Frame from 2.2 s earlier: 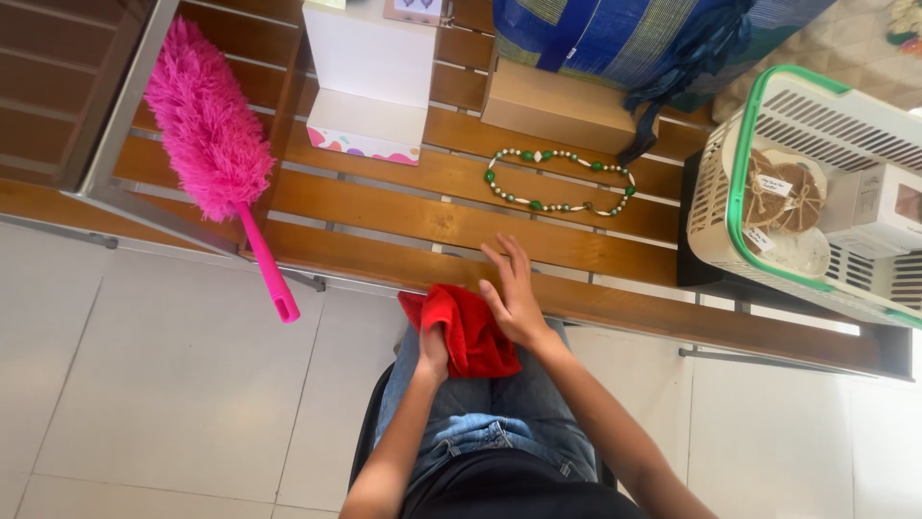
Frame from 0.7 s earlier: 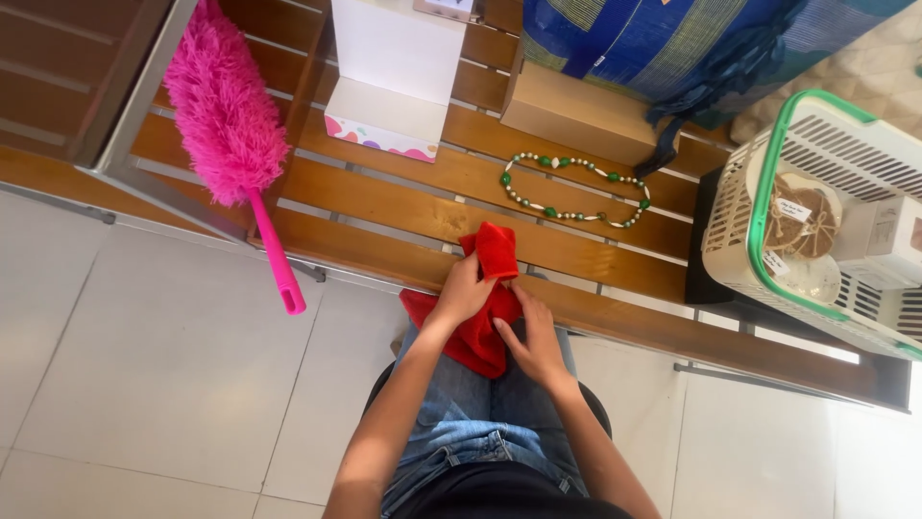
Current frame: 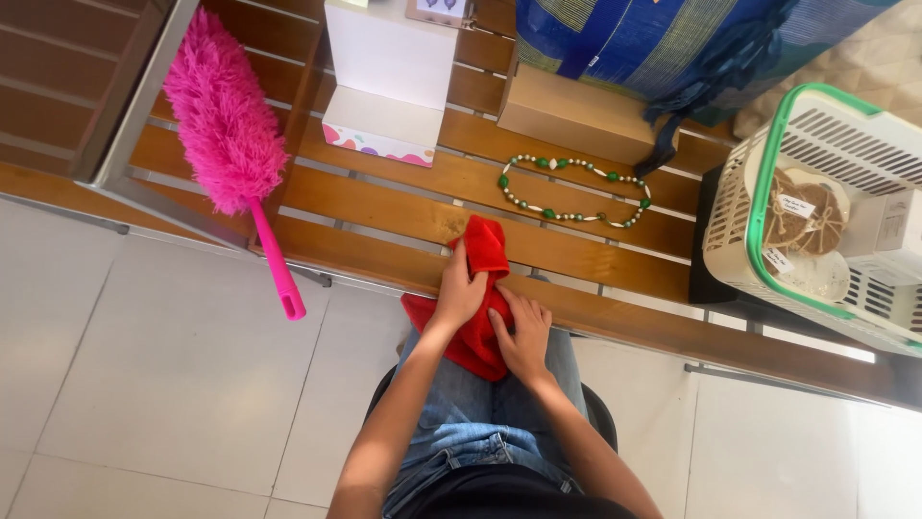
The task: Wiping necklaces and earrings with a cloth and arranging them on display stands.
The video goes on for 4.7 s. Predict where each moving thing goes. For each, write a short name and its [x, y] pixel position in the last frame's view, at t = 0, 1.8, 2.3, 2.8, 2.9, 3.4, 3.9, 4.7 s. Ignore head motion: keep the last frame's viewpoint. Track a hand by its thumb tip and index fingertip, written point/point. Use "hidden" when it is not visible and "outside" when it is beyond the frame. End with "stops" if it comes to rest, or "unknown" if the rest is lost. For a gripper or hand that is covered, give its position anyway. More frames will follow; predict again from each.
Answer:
wooden display stand with beaded necklace: hidden outside outside outside outside outside [474, 21] [482, 156]
card with purple bead earrings: [441, 6] [441, 6] [441, 6] [441, 6] [441, 6] [447, 14] [460, 43] [484, 181]
right hand: [491, 312]/[500, 287] [495, 315]/[500, 292] [494, 314]/[501, 291] [492, 317]/[498, 294] [493, 316]/[498, 294] [492, 317]/[497, 295] [492, 321]/[497, 298] [491, 328]/[496, 306]

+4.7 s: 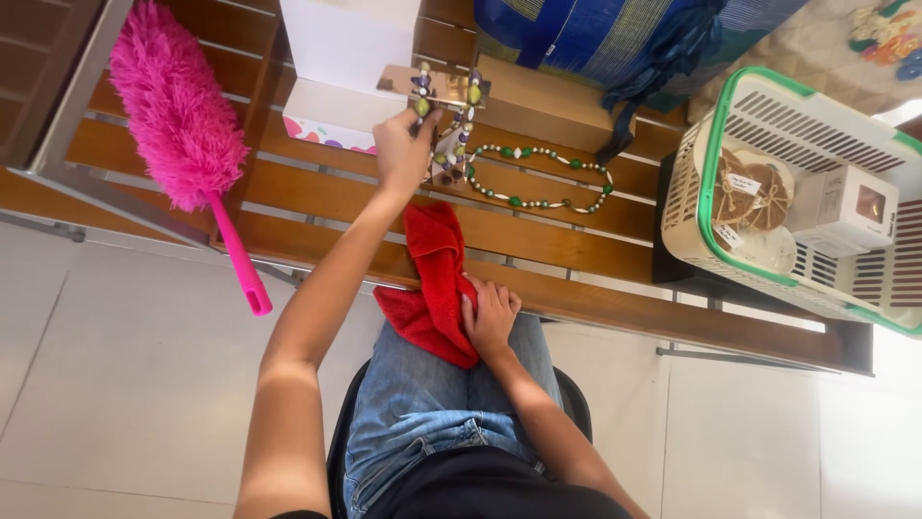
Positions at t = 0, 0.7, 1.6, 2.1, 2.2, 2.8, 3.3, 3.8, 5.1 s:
wooden display stand with beaded necklace: [439, 115] [439, 122] [445, 126] [444, 128] [443, 129] [443, 131] [442, 133] [442, 141] [442, 141]
card with purple bead earrings: [448, 150] [449, 153] [453, 158] [452, 159] [452, 158] [455, 160] [456, 166] [442, 185] [468, 235]
left hand: [437, 110]/[436, 111] [434, 127]/[433, 130] [439, 132]/[432, 138] [440, 135]/[430, 133] [438, 137]/[429, 133] [439, 143]/[430, 135] [446, 149]/[431, 137] [448, 202]/[431, 166] [452, 222]/[455, 213]
right hand: [465, 296]/[469, 274] [464, 297]/[469, 275] [464, 297]/[468, 276] [469, 275]/[472, 271] [481, 247]/[489, 233] [490, 169]/[484, 152] [494, 161]/[477, 154] [459, 191]/[465, 183] [493, 210]/[482, 210]

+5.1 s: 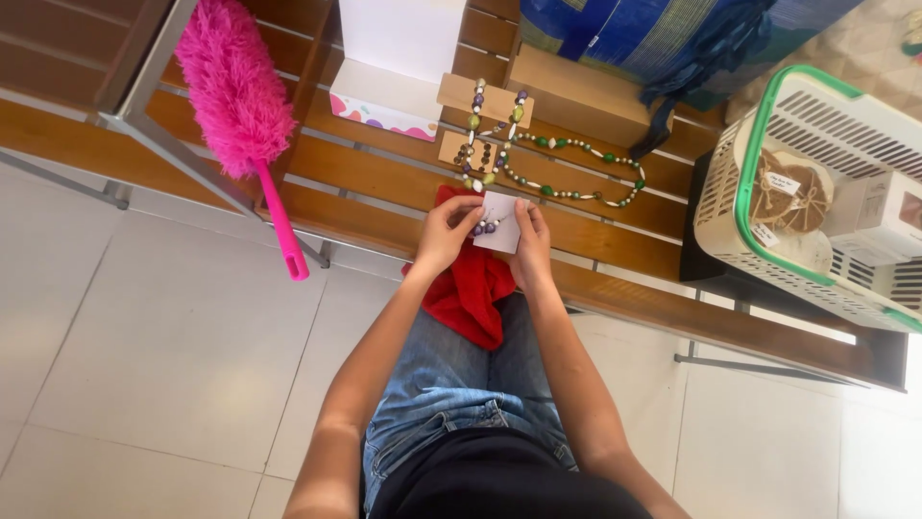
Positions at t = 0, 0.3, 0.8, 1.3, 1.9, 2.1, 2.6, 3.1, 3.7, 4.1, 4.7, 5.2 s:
red cloth: [468, 281] [468, 281] [468, 270] [468, 281] [467, 285] [464, 297] [464, 304] [464, 306] [468, 315] [460, 308] [474, 310] [480, 308]
card with purple bead earrings: [497, 222] [509, 237] [552, 268] [559, 274] [565, 283] [567, 285] [570, 289] [569, 295] [613, 338] [580, 304] [549, 278] [552, 280]
left hand: [481, 211]/[484, 203] [482, 215]/[486, 208] [462, 238]/[445, 210] [458, 255]/[443, 251] [531, 301]/[532, 267] [523, 315]/[517, 279] [526, 331]/[541, 294] [535, 328]/[550, 303] [548, 369]/[560, 357] [535, 340]/[540, 317] [517, 304]/[517, 287] [481, 291]/[476, 277]
right hand: [521, 203]/[511, 202] [513, 225]/[498, 218] [559, 257]/[545, 247] [553, 275]/[547, 252] [578, 276]/[554, 248] [589, 275]/[558, 247] [597, 282]/[563, 246] [600, 286]/[560, 256] [618, 338]/[610, 281] [574, 307]/[561, 295] [586, 274]/[540, 245] [576, 272]/[548, 244]

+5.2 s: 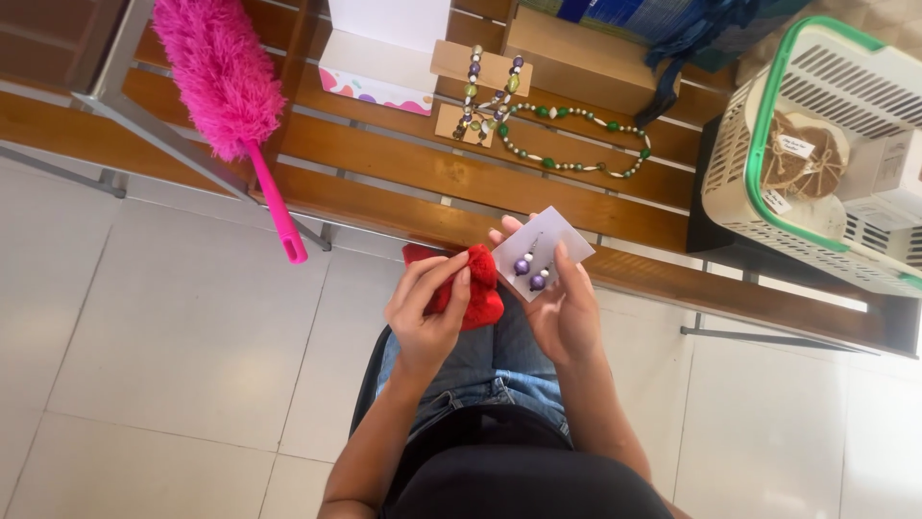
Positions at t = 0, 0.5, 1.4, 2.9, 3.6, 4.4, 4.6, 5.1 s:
red cloth: [464, 285] [448, 282] [455, 287] [443, 275] [442, 272] [456, 287] stops
card with purple bead earrings: [540, 254] [534, 266] [533, 270] [525, 263] [518, 258] stops
left hand: [465, 267]/[460, 253] [508, 297]/[503, 287] [490, 276]/[487, 260] [500, 290]/[499, 275] [495, 290]/[494, 272] [478, 279]/[462, 240] [481, 282]/[466, 244] [484, 284]/[470, 249]
right hand: [564, 245]/[536, 217] [538, 262]/[521, 242] [533, 261]/[516, 240] [539, 248]/[508, 243] [542, 251]/[515, 231] [534, 267]/[518, 248] [531, 259]/[513, 239] [535, 260]/[519, 243]

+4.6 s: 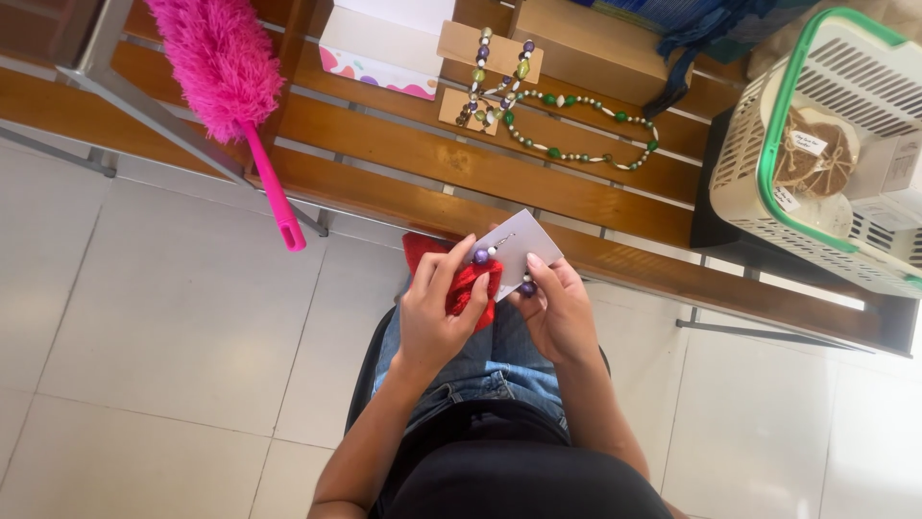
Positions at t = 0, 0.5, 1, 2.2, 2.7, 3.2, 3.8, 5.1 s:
card with purple bead earrings: [514, 254] [518, 255] [518, 257] [539, 247] [530, 255] [539, 258] [588, 199] [567, 193]
left hand: [483, 278]/[470, 239] [487, 280]/[473, 244] [486, 281]/[474, 245] [504, 295]/[505, 273] [509, 298]/[513, 275] [499, 295]/[506, 273] [473, 294]/[480, 272] [463, 295]/[468, 275]
right hand: [535, 256]/[517, 234] [539, 257]/[523, 239] [538, 259]/[526, 234] [550, 257]/[546, 230] [549, 264]/[542, 237] [560, 261]/[551, 236] [605, 198]/[603, 187] [576, 184]/[587, 178]

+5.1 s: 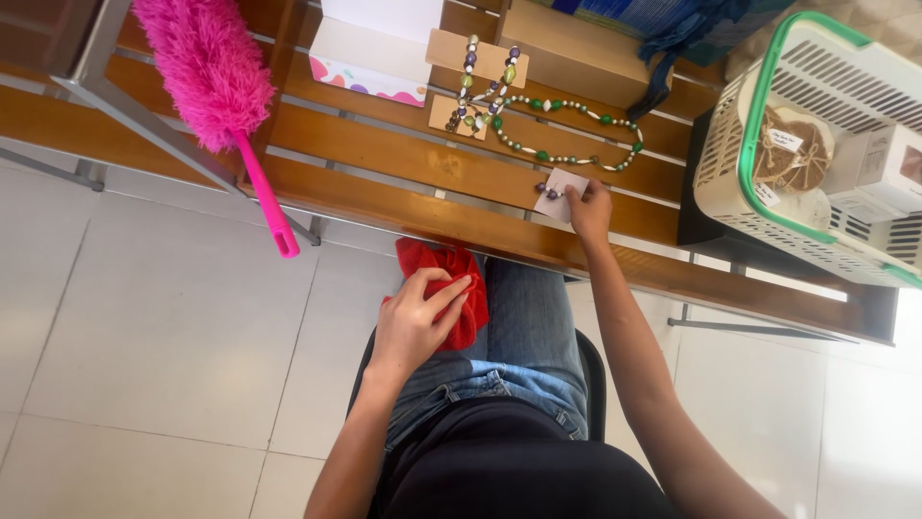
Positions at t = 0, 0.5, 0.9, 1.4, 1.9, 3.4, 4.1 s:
red cloth: [449, 288] [450, 290] [450, 290] [450, 291] [457, 294] [472, 287] [471, 284]
card with purple bead earrings: [560, 195] [558, 194] [554, 184] [553, 182] [529, 213] [521, 241] [529, 243]
left hand: [462, 298]/[466, 277] [460, 297]/[464, 279] [458, 297]/[462, 279] [460, 299]/[465, 281] [500, 247]/[488, 194] [505, 243]/[491, 235] [511, 254]/[497, 240]
right hand: [568, 186]/[579, 180] [576, 184]/[582, 175] [579, 178]/[580, 171] [581, 176]/[581, 166] [564, 210]/[565, 196] [531, 252]/[540, 230] [538, 249]/[546, 236]

